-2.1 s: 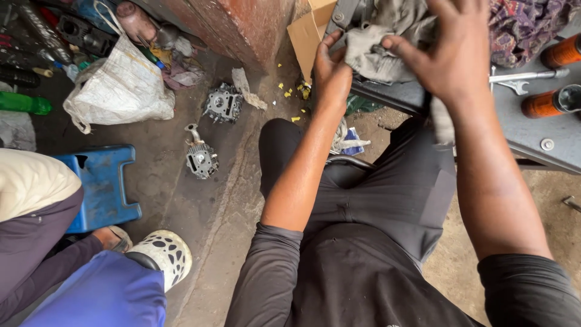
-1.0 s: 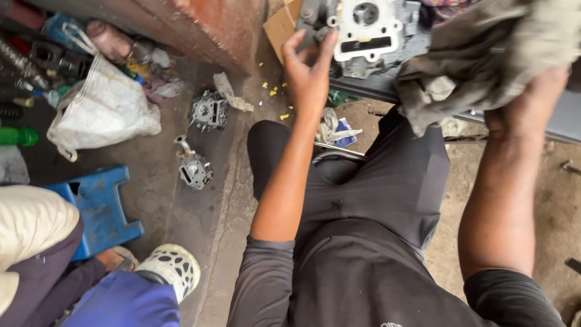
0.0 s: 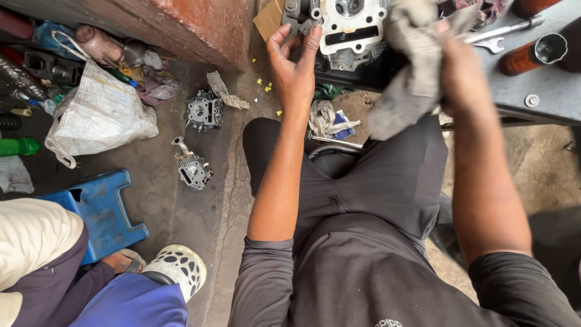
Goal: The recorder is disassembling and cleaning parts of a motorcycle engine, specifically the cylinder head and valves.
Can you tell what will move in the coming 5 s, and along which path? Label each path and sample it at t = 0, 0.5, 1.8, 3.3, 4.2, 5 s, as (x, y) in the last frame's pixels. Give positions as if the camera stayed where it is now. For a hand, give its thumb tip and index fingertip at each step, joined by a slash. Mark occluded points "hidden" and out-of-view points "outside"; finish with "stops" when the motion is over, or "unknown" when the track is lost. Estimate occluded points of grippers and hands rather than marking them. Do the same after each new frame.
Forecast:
grey striped rag: (413, 68) (392, 55) (420, 77) (422, 148) (431, 147) (403, 150)
metal engine valve: hidden hidden hidden (404, 119) (385, 136) (408, 144)
right hand: (446, 27)/(427, 33) outside/(382, 5) (437, 54)/(425, 49) (385, 164)/(382, 152) (386, 123)/(392, 108) (395, 135)/(397, 107)

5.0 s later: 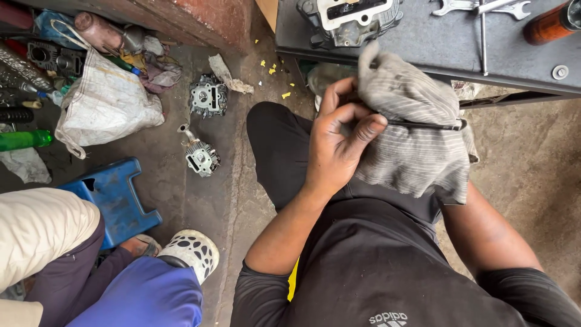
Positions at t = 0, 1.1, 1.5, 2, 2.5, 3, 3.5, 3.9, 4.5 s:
grey striped rag: (413, 132) (424, 136) (433, 151) (427, 147) (428, 146) (419, 154) (421, 157) (419, 160) (414, 113)
metal engine valve: (418, 124) (424, 95) (387, 126) (365, 136) (384, 127) (377, 140) (386, 142) (408, 150) (341, 128)
left hand: (383, 125)/(377, 126) (372, 148)/(366, 138) (391, 138)/(401, 134) (371, 140)/(353, 133) (378, 131)/(394, 121) (375, 148)/(370, 138) (374, 152)/(373, 143) (370, 150)/(379, 145) (327, 134)/(319, 120)
right hand: (403, 116)/(406, 84) (427, 136)/(410, 112) (404, 140)/(398, 116) (402, 135)/(399, 111) (377, 135)/(387, 115) (372, 154)/(378, 128) (378, 153)/(379, 131) (393, 150)/(391, 137) (397, 130)/(389, 99)

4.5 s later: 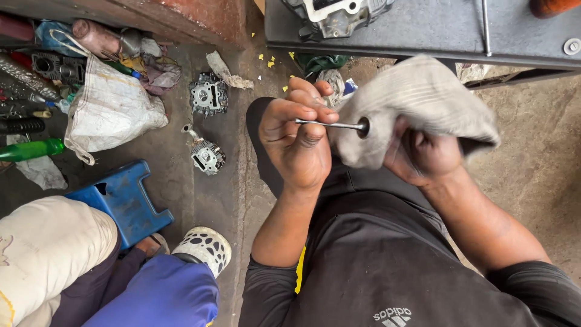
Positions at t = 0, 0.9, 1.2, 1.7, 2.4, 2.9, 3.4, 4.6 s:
grey striped rag: (413, 102) (464, 85) (419, 75) (385, 130) (399, 131) (409, 126) (412, 133) (398, 137)
metal engine valve: (334, 124) (333, 129) (346, 130) (377, 106) (395, 127) (381, 126) (377, 121) (368, 130)
left hand: (319, 132)/(311, 117) (319, 135)/(312, 123) (332, 138)/(325, 123) (363, 103)/(353, 100) (382, 137)/(365, 125) (341, 125)/(348, 147) (345, 118)/(351, 134) (357, 119)/(348, 141)
right hand: (396, 121)/(387, 89) (545, 84)/(496, 72) (497, 64)/(441, 48) (421, 112)/(392, 101) (438, 114)/(422, 108) (438, 118)/(424, 110) (447, 124)/(434, 127) (414, 132)/(396, 130)

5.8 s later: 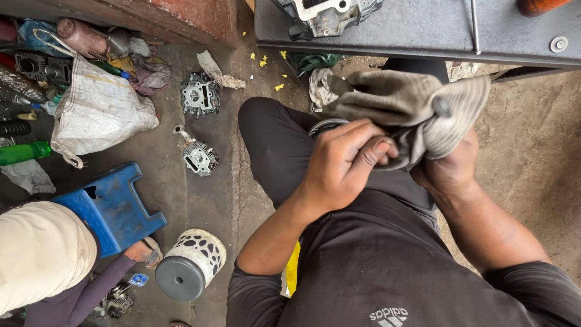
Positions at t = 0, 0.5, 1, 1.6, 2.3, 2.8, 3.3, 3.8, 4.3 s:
grey striped rag: (413, 111) (398, 108) (408, 111) (417, 126) (426, 123) (435, 124) (442, 119) (387, 116) (395, 122)
metal engine valve: (422, 123) (406, 106) (427, 91) (436, 45) (442, 24) (446, 12) stops
metal engine valve: hidden hidden hidden hidden hidden hidden hidden (405, 121) (384, 135)
left hand: (391, 144)/(387, 149) (397, 143)/(380, 133) (401, 132)/(401, 116) (449, 45)/(451, 39) outside unknown
right hand: (430, 121)/(423, 99) (401, 130)/(394, 126) (420, 112)/(411, 94) (427, 117)/(416, 119) (442, 122)/(433, 114) (457, 128)/(443, 114) (471, 108)/(466, 96) (386, 131)/(389, 125) (418, 107)/(401, 101)

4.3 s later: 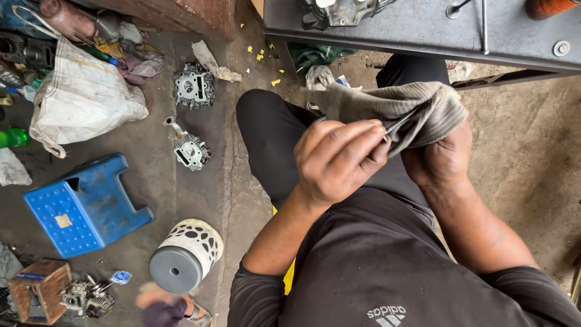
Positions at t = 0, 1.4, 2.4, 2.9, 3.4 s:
grey striped rag: (409, 111) (428, 106) (407, 128) (399, 137) (441, 111)
metal engine valve: (399, 123) (401, 129) (424, 133) (419, 117) (525, 43)
left hand: (386, 137)/(379, 125) (386, 152)/(373, 131) (395, 150)/(382, 130) (400, 137)/(381, 119) (394, 147)/(398, 131)
right hand: (433, 96)/(415, 90) (437, 116)/(440, 107) (408, 138)/(408, 137) (401, 140)/(389, 130) (487, 78)/(468, 85)

